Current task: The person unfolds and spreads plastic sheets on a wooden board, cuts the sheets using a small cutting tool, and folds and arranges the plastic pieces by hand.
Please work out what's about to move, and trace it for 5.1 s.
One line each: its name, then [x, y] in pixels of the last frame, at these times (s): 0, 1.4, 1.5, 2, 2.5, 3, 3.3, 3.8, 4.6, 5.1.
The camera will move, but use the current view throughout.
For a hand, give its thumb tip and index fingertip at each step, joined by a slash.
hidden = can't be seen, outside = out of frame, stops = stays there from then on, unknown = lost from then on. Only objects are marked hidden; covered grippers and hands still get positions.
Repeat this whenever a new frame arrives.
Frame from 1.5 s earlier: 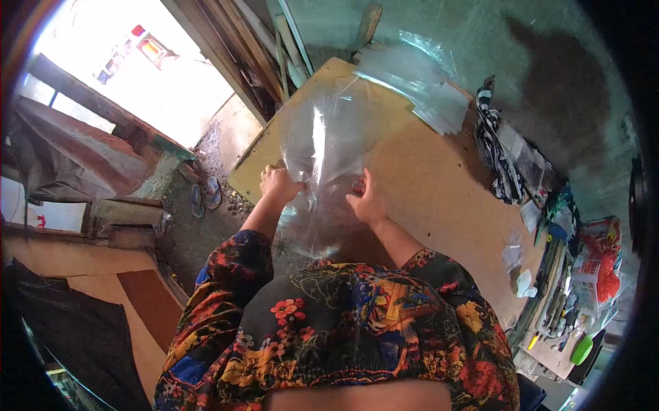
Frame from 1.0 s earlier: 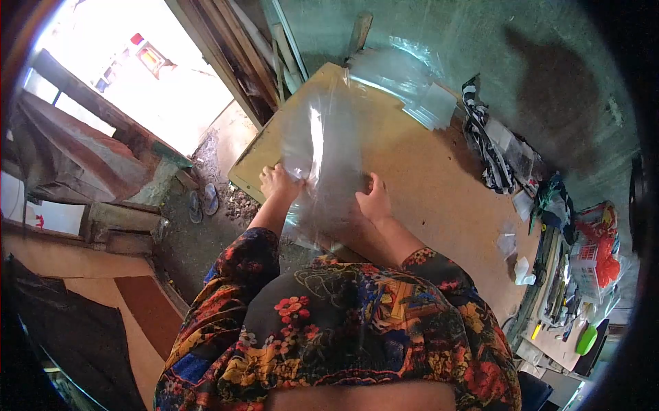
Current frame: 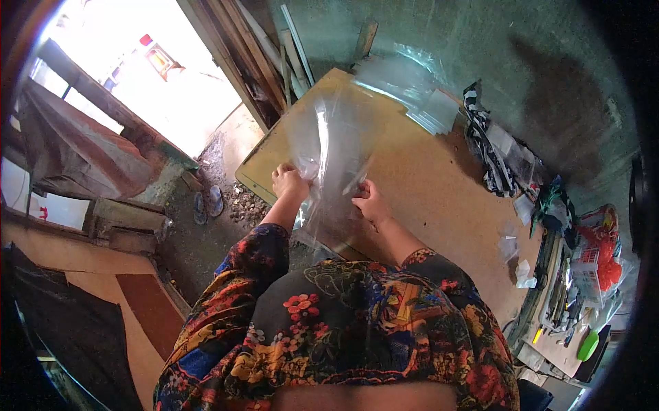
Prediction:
stack of wide clear plastic sheets: [329, 170] [320, 173] [321, 174] [323, 177] [336, 184] [347, 169] [353, 161] [468, 19] [392, 78] [392, 78]
left hand: [308, 182]/[296, 175] [297, 176]/[280, 163] [299, 180]/[279, 163] [335, 212]/[339, 210] [309, 164]/[330, 179] [323, 190]/[325, 178] [319, 174]/[322, 161] [324, 168]/[321, 146] [330, 171]/[328, 150] [342, 179]/[341, 156]
right hand: [353, 199]/[361, 180] [340, 241]/[335, 226] [341, 240]/[335, 227] [348, 235]/[348, 226] [385, 174]/[385, 177] [360, 177]/[365, 152] [342, 196]/[342, 187] [456, 49]/[459, 44] [437, 133]/[446, 121] [440, 160]/[440, 159]

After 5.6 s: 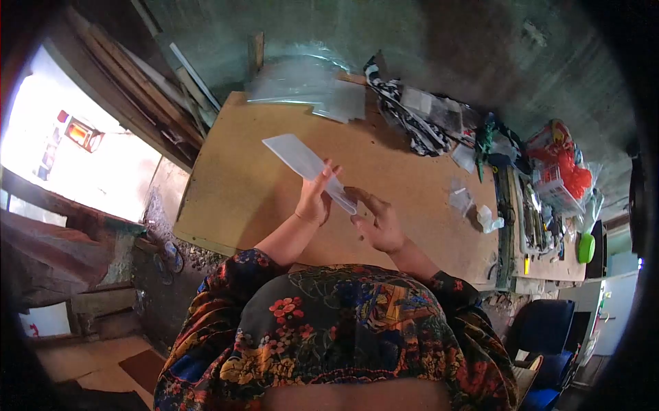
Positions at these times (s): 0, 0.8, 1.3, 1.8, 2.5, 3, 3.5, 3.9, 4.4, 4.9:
folded stack of narrow plastic sheets: [309, 167] [365, 177] [358, 191] [375, 201] [371, 209] [280, 130] stops
single clear plastic sheet: hidden hidden hidden hidden hidden [481, 164] [449, 179] [441, 179] [388, 218] [397, 220]
left hand: [322, 167]/[321, 160] [385, 205]/[347, 163] [315, 189]/[314, 185] [336, 206]/[353, 208] [328, 202]/[324, 201] [239, 141]/[231, 139] [397, 207]/[376, 161] [404, 217]/[402, 209] [344, 190]/[347, 187] [368, 228]/[369, 204]
right hand: [355, 211]/[351, 191] [379, 200]/[377, 200] [416, 205]/[414, 203] [361, 229]/[353, 210] [418, 193]/[418, 194] [513, 194]/[513, 197] [459, 168]/[458, 173] [486, 191]/[486, 186] [443, 221]/[446, 223] [419, 228]/[435, 207]

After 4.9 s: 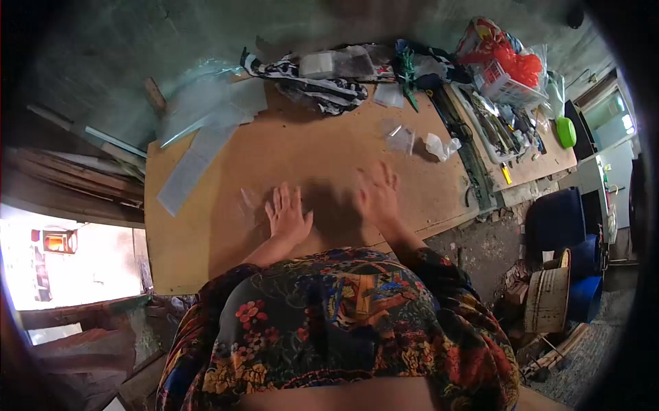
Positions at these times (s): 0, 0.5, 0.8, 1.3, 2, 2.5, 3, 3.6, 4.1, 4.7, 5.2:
small dark curved cutting tool: [467, 194] [467, 194] [467, 194] [467, 194] [467, 194] [467, 194] [467, 194] [470, 192] [427, 173] [370, 179] [369, 178]
small clear plastic piece: hidden [398, 137] [394, 136] [379, 166] hidden hidden hidden hidden hidden hidden hidden
left hand: [309, 212]/[300, 188] [272, 219]/[273, 189] [282, 211]/[277, 178] [371, 169]/[366, 164] [339, 182]/[338, 166] [353, 189]/[352, 171] [353, 189]/[351, 170] [353, 189]/[351, 169] [355, 189]/[351, 169] [349, 193]/[351, 169] [350, 193]/[351, 169]
right hand: [362, 188]/[366, 161] [383, 160]/[388, 146] [399, 142]/[398, 130] [388, 164]/[389, 156] [373, 201]/[370, 182] [385, 202]/[382, 186] [385, 201]/[383, 186] [464, 194]/[471, 195] [434, 182]/[434, 180] [378, 183]/[381, 181] [379, 182]/[381, 180]

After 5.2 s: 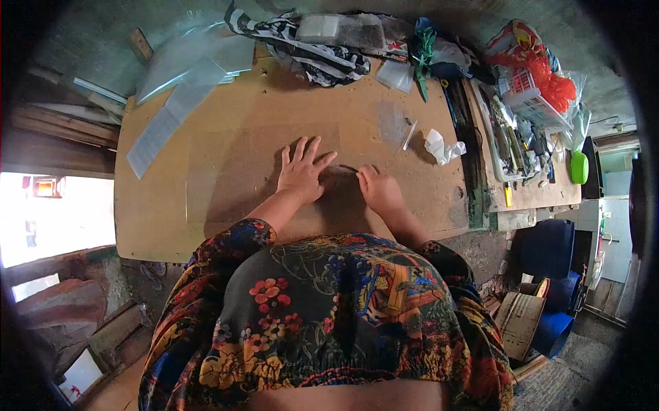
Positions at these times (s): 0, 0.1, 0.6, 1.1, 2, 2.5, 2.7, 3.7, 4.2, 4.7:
small dark curved cutting tool: [350, 169] [367, 158] [474, 201] [473, 198] [465, 200] [434, 193] [409, 189] [260, 179] [227, 178] [186, 185]
small clear plastic piece: hidden hidden hidden [388, 117] [266, 142] [201, 163] [200, 159] hidden hidden hidden
left hand: [325, 180]/[332, 153] [328, 179]/[333, 152] [333, 191]/[336, 170] [376, 129]/[380, 117] [174, 176]/[170, 165] [197, 178]/[189, 169] [195, 172]/[191, 162] [185, 182]/[185, 162] [187, 184]/[192, 164] [189, 187]/[190, 165]
right hand: [360, 175]/[364, 173] [372, 169]/[374, 168] [473, 209]/[476, 204] [455, 203]/[458, 199] [457, 203]/[462, 196] [425, 195]/[432, 188] [404, 194]/[409, 185] [289, 198]/[287, 188] [266, 196]/[262, 189] [234, 197]/[231, 184]

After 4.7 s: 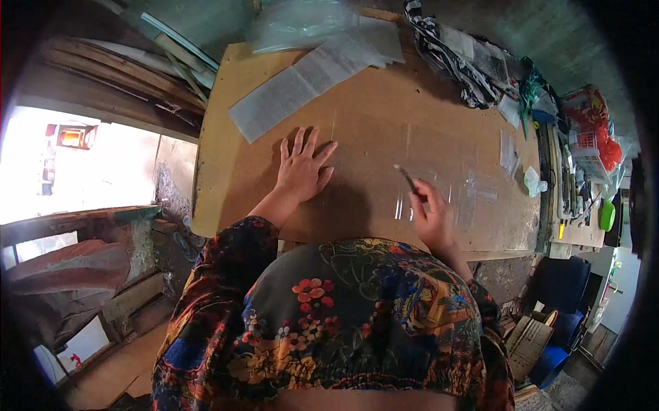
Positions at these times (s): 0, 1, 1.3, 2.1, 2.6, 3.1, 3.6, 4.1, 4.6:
folded stack of narrow plastic sheets: [302, 79] [302, 79] [302, 79] [302, 79] [302, 79] [302, 79] [305, 83] [336, 97] [410, 168]
single clear plastic sheet: [407, 173] [407, 173] [407, 173] [407, 173] [402, 178] [380, 204] [165, 103] [249, 137] [267, 172]
small dark curved cutting tool: [407, 179] [345, 158] [389, 146] [534, 231] [533, 222] [536, 234] stops
left hand: [327, 167]/[333, 144] [328, 170]/[331, 140] [328, 169]/[330, 140] [373, 227]/[387, 201] [383, 199]/[384, 194] [369, 237]/[364, 221] [124, 133]/[119, 126] [263, 168]/[257, 148] [363, 177]/[363, 184]
right hand: [414, 196]/[415, 183] [357, 168]/[354, 160] [399, 161]/[401, 150] [529, 235]/[532, 234] [529, 227]/[532, 226] [426, 207]/[416, 187] [313, 103]/[292, 91] [335, 119]/[330, 115] [412, 182]/[415, 179]

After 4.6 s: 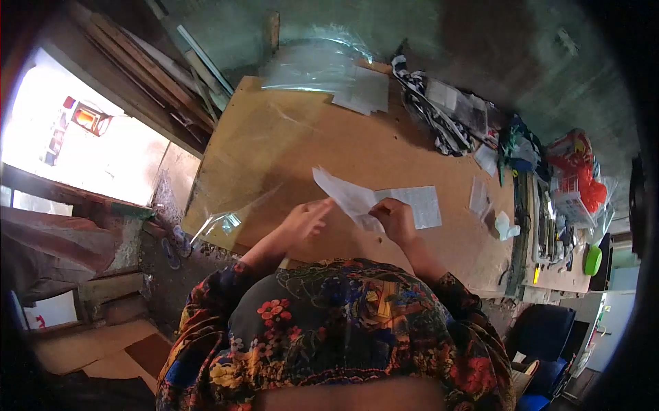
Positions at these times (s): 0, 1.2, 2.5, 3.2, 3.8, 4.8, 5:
folded stack of narrow plastic sheets: [377, 203] [321, 128] stops
single clear plastic sheet: hidden [475, 210] [425, 232] [418, 229] [433, 228] stops
small clear plastic piece: hidden hidden hidden hidden [478, 196] [429, 217] hidden
left hand: [327, 202]/[329, 210] [431, 213]/[416, 172] [394, 236]/[396, 220] [367, 232]/[374, 205] [347, 228]/[360, 201] [431, 225]/[419, 230] [395, 214]/[391, 204]
right hand: [373, 213]/[376, 211] [495, 225]/[494, 230] [449, 252]/[467, 238] [431, 239]/[443, 218] [464, 206]/[471, 197] [462, 231]/[460, 233] [459, 235]/[461, 234]

